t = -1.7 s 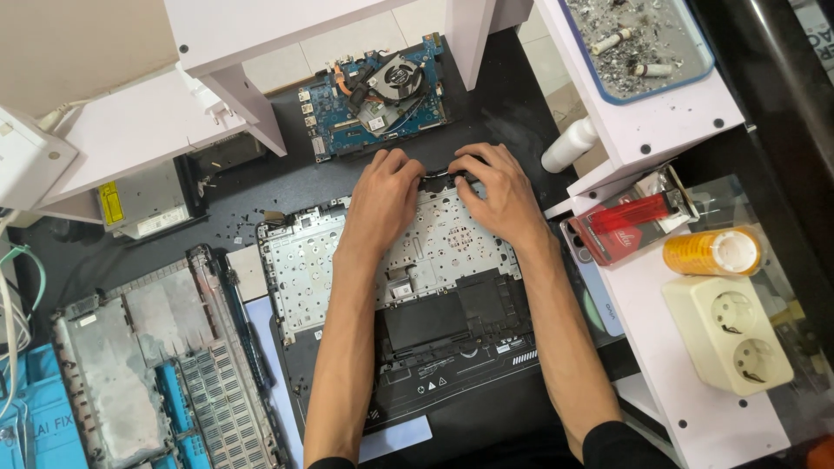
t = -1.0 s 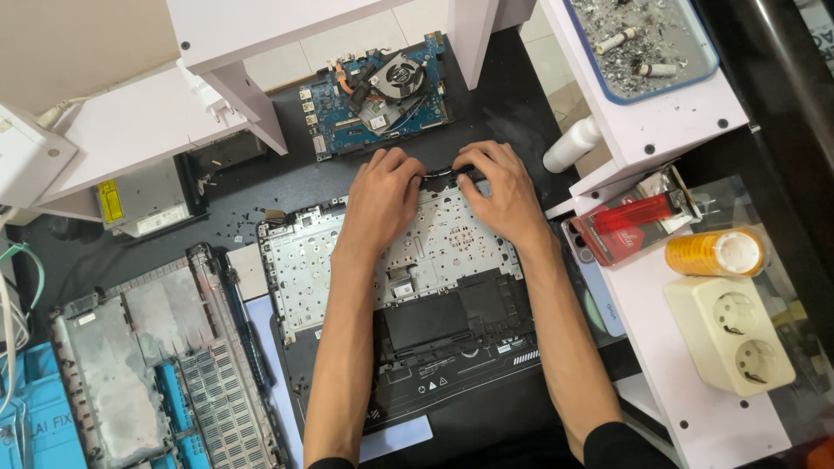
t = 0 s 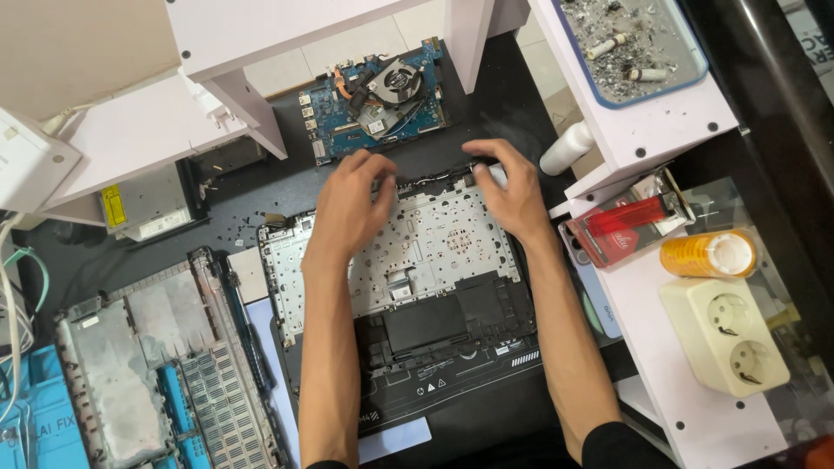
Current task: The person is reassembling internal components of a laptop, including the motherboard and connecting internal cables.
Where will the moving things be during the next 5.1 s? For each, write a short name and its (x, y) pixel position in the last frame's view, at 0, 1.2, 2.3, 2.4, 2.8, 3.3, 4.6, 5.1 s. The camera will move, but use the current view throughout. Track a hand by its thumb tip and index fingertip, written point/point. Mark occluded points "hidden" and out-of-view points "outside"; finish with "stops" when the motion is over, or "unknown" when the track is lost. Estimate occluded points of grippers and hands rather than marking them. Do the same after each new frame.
left hand: (387, 185)/(393, 173) (257, 256)/(252, 254) (257, 255)/(258, 255) (258, 255)/(257, 254) (246, 230)/(240, 235) (334, 174)/(318, 149) (346, 176)/(335, 155) (335, 165)/(331, 150)
right hand: (479, 167)/(471, 149) (517, 137)/(476, 133) (500, 134)/(467, 133) (500, 132)/(467, 132) (467, 154)/(460, 136) (458, 160)/(457, 132) (446, 154)/(456, 120) (449, 124)/(459, 95)

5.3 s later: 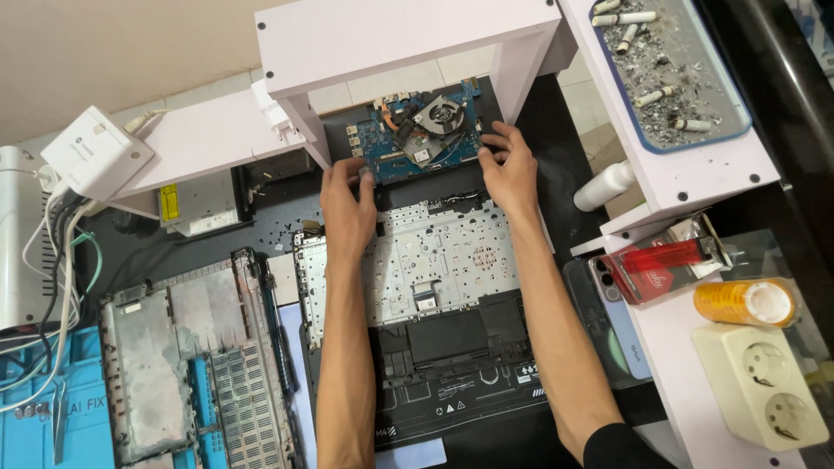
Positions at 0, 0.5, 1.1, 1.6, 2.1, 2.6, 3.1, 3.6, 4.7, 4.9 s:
blue motherboard with cooling fan: (416, 134) (418, 140) (427, 149) (432, 183) (435, 189) (427, 195) (427, 198) (426, 198) (430, 192) (430, 188)
left hand: (369, 174)/(364, 160) (364, 179)/(351, 160) (358, 190)/(350, 165) (354, 206)/(352, 184) (443, 242)/(411, 150) (450, 241)/(424, 167) (438, 215)/(422, 155) (437, 207)/(419, 186) (418, 188)/(411, 168) (412, 180)/(407, 158)
right hand: (482, 152)/(495, 124) (481, 155)/(496, 127) (486, 143)/(492, 141) (494, 187)/(491, 163) (485, 193)/(483, 165) (481, 201)/(476, 175) (479, 203)/(472, 174) (481, 202)/(476, 174) (478, 196)/(476, 166) (478, 192)/(477, 163)

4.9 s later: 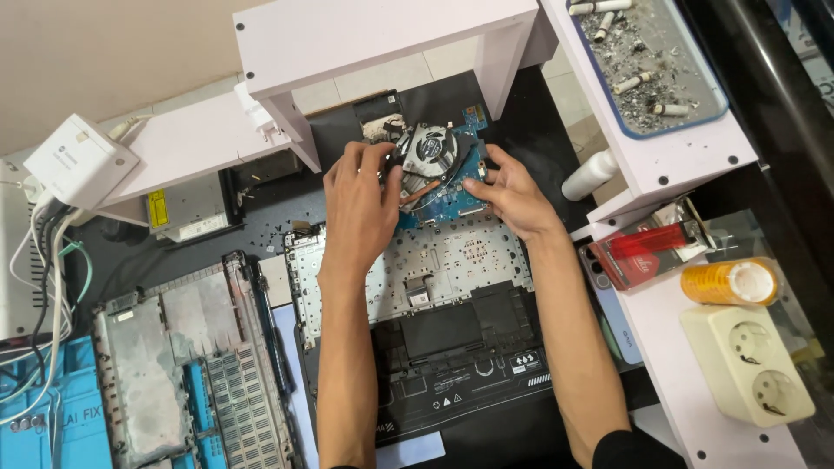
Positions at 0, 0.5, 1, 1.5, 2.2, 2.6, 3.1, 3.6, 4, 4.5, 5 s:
blue motherboard with cooling fan: (417, 180) (408, 205) (394, 201) (393, 201) (400, 205) (405, 200) (410, 188) (421, 165) (421, 153) stops
small black wired laptop speaker: hidden (397, 149) (466, 168) (466, 185) (525, 236) (426, 193) (244, 188) (180, 209) (371, 230) (359, 173) (374, 183)
left hand: (397, 171)/(391, 149) (410, 156)/(390, 134) (467, 183)/(463, 149) (473, 188)/(479, 159) (528, 252)/(541, 231) (428, 188)/(439, 171) (228, 196)/(265, 176) (124, 226)/(186, 209) (366, 231)/(392, 247) (380, 167)/(349, 149) (389, 181)/(376, 186)
right hand: (465, 182)/(464, 152) (454, 205)/(446, 174) (458, 203)/(451, 168) (458, 203)/(455, 171) (453, 191)/(448, 169) (458, 199)/(448, 166) (468, 185)/(463, 155) (478, 169)/(478, 141) (481, 164)/(483, 136) (480, 163)/(481, 133) (478, 164)/(481, 129)

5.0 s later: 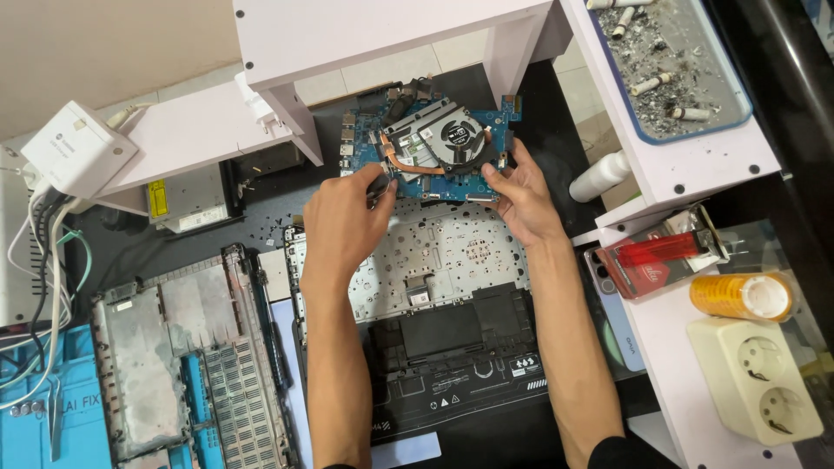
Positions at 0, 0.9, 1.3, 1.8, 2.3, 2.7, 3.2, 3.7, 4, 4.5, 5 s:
blue motherboard with cooling fan: (425, 154) (414, 191) (418, 177) (411, 150) (408, 136) stops
small black wired laptop speaker: (378, 185) (295, 156) (209, 172) (167, 188) (170, 188) (174, 185) (217, 173) (390, 230) (389, 230) (374, 194) (401, 173)
small black wired laptop speaker: (400, 107) (337, 141) (304, 159) (270, 167) (271, 168) (271, 166) (360, 180) (408, 189) (436, 175) (420, 207) (420, 195)
left hand: (394, 183)/(380, 187) (316, 142)/(324, 141) (228, 152)/(242, 153) (180, 163)/(198, 165) (183, 162)/(201, 164) (188, 161)/(206, 164) (232, 155)/(249, 158) (408, 234)/(408, 217) (417, 238)/(415, 198) (394, 191)/(386, 172) (392, 186)/(396, 144)
right hand: (485, 167)/(488, 131) (470, 189)/(466, 156) (479, 177)/(475, 148) (468, 149)/(467, 124) (449, 130)/(448, 106) (452, 137)/(458, 117) (463, 137)/(481, 109) (429, 185)/(401, 205) (439, 176)/(427, 180) (422, 213)/(408, 194) (424, 201)/(412, 190)

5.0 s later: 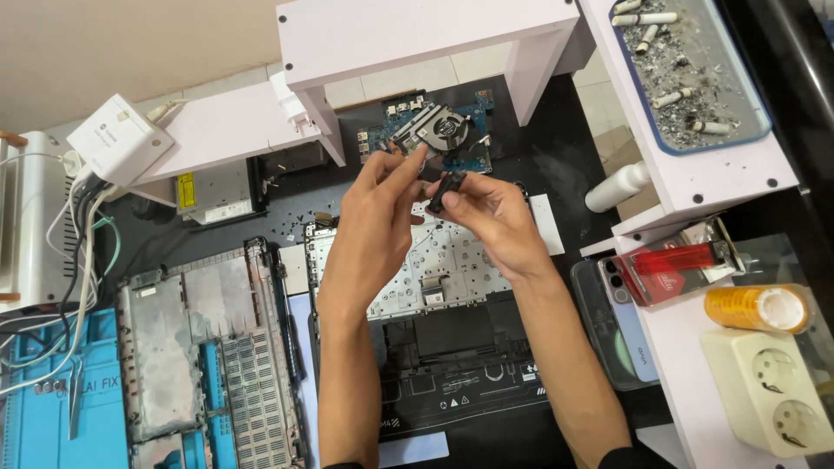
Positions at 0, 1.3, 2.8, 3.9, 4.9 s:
small black wired laptop speaker: (427, 169) (243, 295) (314, 376) (316, 370) (316, 364)
small black wired laptop speaker: (444, 191) (529, 140) (508, 301) (511, 312) (509, 313)
left hand: (418, 181)/(425, 141) (235, 296)/(225, 284) (303, 376)/(300, 368) (323, 371)/(309, 368) (323, 368)/(304, 355)
right hand: (446, 199)/(433, 188) (525, 158)/(533, 145) (510, 308)/(505, 282) (507, 318)/(510, 301) (506, 318)/(509, 299)

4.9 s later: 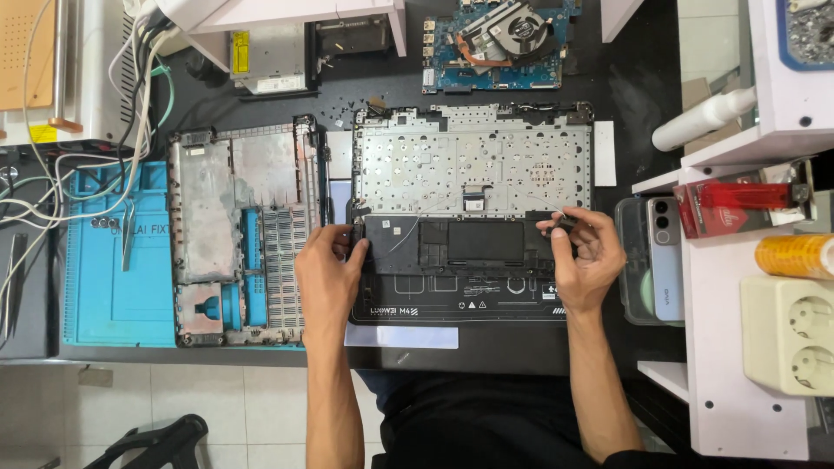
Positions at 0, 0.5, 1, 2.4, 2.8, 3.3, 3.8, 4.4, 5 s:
small black wired laptop speaker: (562, 224) (563, 223) (598, 237) (565, 202) stops
left hand: (364, 243)/(347, 228) (367, 237)/(350, 241) (364, 236)/(356, 233) (356, 238)/(357, 233) (356, 244)/(356, 226) (352, 264)/(366, 252) (353, 283)/(377, 255) (360, 294)/(385, 266) (360, 295)/(382, 264)
right hand: (557, 229)/(567, 209) (560, 228)/(570, 208) (606, 240)/(609, 222) (407, 263)/(386, 249) (413, 266)/(392, 260) (415, 277)/(392, 266) (420, 277)/(400, 269) (412, 263)/(409, 260) (419, 269)/(414, 264)

